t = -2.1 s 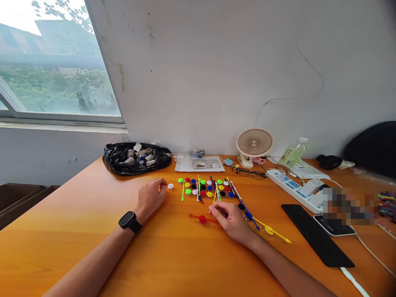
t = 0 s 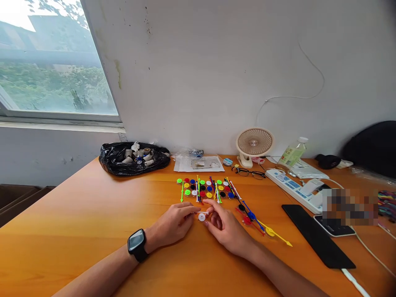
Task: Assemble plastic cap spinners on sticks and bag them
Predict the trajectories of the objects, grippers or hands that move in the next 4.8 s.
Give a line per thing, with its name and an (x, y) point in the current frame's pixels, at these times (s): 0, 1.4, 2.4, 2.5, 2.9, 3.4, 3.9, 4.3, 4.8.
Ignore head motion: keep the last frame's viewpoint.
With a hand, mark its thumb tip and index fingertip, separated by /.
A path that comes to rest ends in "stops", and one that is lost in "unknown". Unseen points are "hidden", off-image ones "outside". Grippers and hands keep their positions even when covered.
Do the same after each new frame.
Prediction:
left hand: (193, 216)/(203, 213) (197, 218)/(204, 218) (201, 224)/(202, 221) (201, 223)/(202, 221) (201, 229)/(202, 227) (202, 237)/(203, 226) (181, 195)/(186, 186) (181, 196)/(189, 187) (179, 194)/(184, 180)
right hand: (207, 221)/(202, 203) (210, 214)/(211, 211) (210, 220)/(209, 220) (211, 219)/(210, 220) (210, 219)/(209, 221) (210, 210)/(210, 208) (216, 200)/(219, 209) (213, 205)/(216, 214) (212, 206)/(215, 216)

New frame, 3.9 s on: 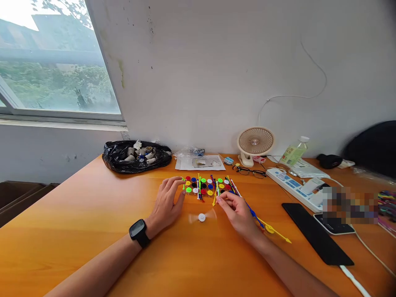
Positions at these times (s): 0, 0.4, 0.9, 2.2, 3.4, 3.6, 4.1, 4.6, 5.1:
white arrow spinner: (202, 217) (202, 217) (202, 217) (202, 217) (202, 218) (201, 220) (221, 222) (256, 227) (256, 227)
green spinner cap: (181, 178) (181, 178) hidden hidden (176, 191) (176, 196) (197, 214) (200, 214) (200, 214)
green arrow stick: (184, 187) (184, 187) (184, 187) (180, 189) (180, 194) (182, 198) (198, 226) (196, 233) (212, 216)
left hand: (183, 192)/(187, 184) (183, 193)/(191, 185) (181, 192)/(185, 178) (174, 191)/(181, 190) (176, 196)/(181, 195) (177, 200)/(183, 198) (195, 222)/(201, 216) (194, 210)/(200, 212) (196, 212)/(200, 214)
right hand: (217, 197)/(220, 207) (214, 202)/(217, 211) (213, 203)/(216, 213) (211, 208)/(215, 218) (209, 213)/(208, 217) (206, 227)/(200, 221) (212, 211)/(224, 218) (204, 230)/(199, 233) (216, 222)/(219, 227)

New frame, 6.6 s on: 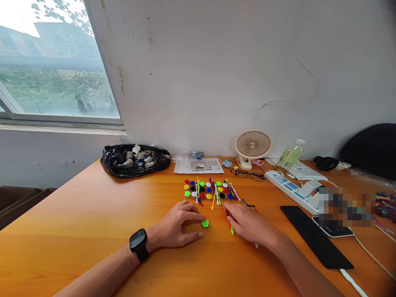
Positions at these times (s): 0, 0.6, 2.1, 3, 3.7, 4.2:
white arrow spinner: (254, 231) (254, 231) (254, 231) (254, 231) (254, 231) (259, 246)
green arrow stick: (232, 229) (212, 229) (203, 222) stops
left hand: (203, 236)/(208, 222) (203, 229)/(209, 215) (200, 223)/(203, 223) (201, 232)/(205, 231) (194, 210)/(197, 200) (188, 201)/(189, 191)
right hand: (231, 216)/(230, 220) (209, 221)/(213, 221) (206, 214)/(206, 213) (207, 217)/(204, 218) (215, 201)/(215, 209) (237, 208)/(237, 195)

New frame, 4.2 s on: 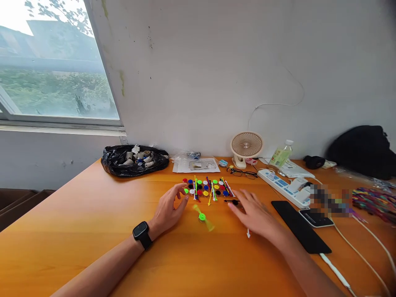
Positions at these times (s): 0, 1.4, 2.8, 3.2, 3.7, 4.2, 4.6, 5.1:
red arrow spinner: (248, 216) (248, 216) (248, 216) (195, 260) (195, 241) (198, 233) (200, 227) (204, 222)
white arrow spinner: (248, 232) (204, 264) (216, 269) (192, 290) (192, 290) (187, 272) (197, 236) (200, 230)
black arrow spinner: (235, 202) (192, 272) (190, 268) (190, 268) (190, 268) (179, 264) (189, 232) (190, 228)
blue arrow spinner: hidden (208, 247) (208, 240) (195, 231) (194, 228) (194, 225) (194, 222) (195, 220)
yellow arrow spinner: hidden (242, 269) (228, 263) (228, 263) (228, 263) (217, 247) (210, 236) (210, 230)
left hand: (186, 197)/(187, 187) (187, 197)/(189, 193) (186, 201)/(195, 201) (186, 196)/(193, 196) (184, 192)/(189, 192) (184, 192)/(190, 192) (194, 215)/(198, 198) (197, 235)/(203, 201)
right hand: (231, 202)/(231, 191) (211, 278)/(190, 258) (221, 275)/(216, 260) (196, 274)/(189, 254) (196, 233)/(193, 204) (189, 285)/(174, 260) (193, 243)/(192, 212) (203, 238)/(197, 205)

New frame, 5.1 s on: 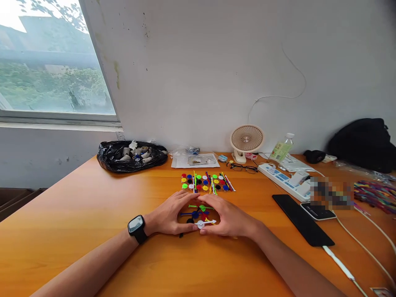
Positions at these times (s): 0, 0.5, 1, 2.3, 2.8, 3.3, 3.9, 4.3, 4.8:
white arrow spinner: (200, 224) (199, 214) (199, 218) stops
black arrow spinner: (189, 222) (187, 213) stops
yellow arrow spinner: (211, 224) (211, 218) (215, 213) (216, 216) (219, 216) (222, 217) stops
clear plastic bag: (181, 155) (181, 155) (181, 155) (181, 155) (181, 155) (183, 155) (186, 155) (189, 150) (188, 150)
left hand: (197, 230)/(202, 196) (196, 218)/(201, 209) (198, 225)/(205, 204) (198, 227)/(206, 205) unknown
right hand: (203, 233)/(197, 200) (207, 232)/(198, 207) (211, 225)/(205, 208) (206, 225)/(204, 211) (166, 183)/(169, 176) (175, 146)/(177, 160) (220, 135)/(214, 152) (206, 148)/(212, 133) (205, 149)/(206, 147)

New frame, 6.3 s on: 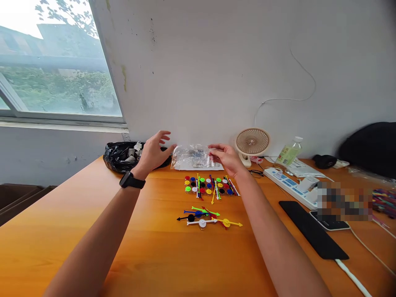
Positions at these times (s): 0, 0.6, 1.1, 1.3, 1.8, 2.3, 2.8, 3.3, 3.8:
red arrow spinner: (214, 218) (214, 218) (214, 218) (214, 218) (214, 218) (214, 218) (214, 218) (212, 203) (191, 160)
clear plastic bag: (192, 158) (194, 190) (201, 171) (201, 166) (196, 168) (182, 176) (170, 183) (165, 192) (176, 191)
left hand: (177, 146)/(173, 135) (204, 171)/(208, 167) (193, 152)/(191, 154) (192, 148)/(191, 150) (189, 158)/(187, 162) unknown
right hand: (207, 150)/(208, 148) (204, 162)/(197, 153) (215, 163)/(187, 157) (215, 170)/(183, 159) (208, 178)/(188, 163) (206, 212)/(206, 206) (207, 217)/(206, 208) (210, 196)/(212, 193) (194, 153)/(198, 154)

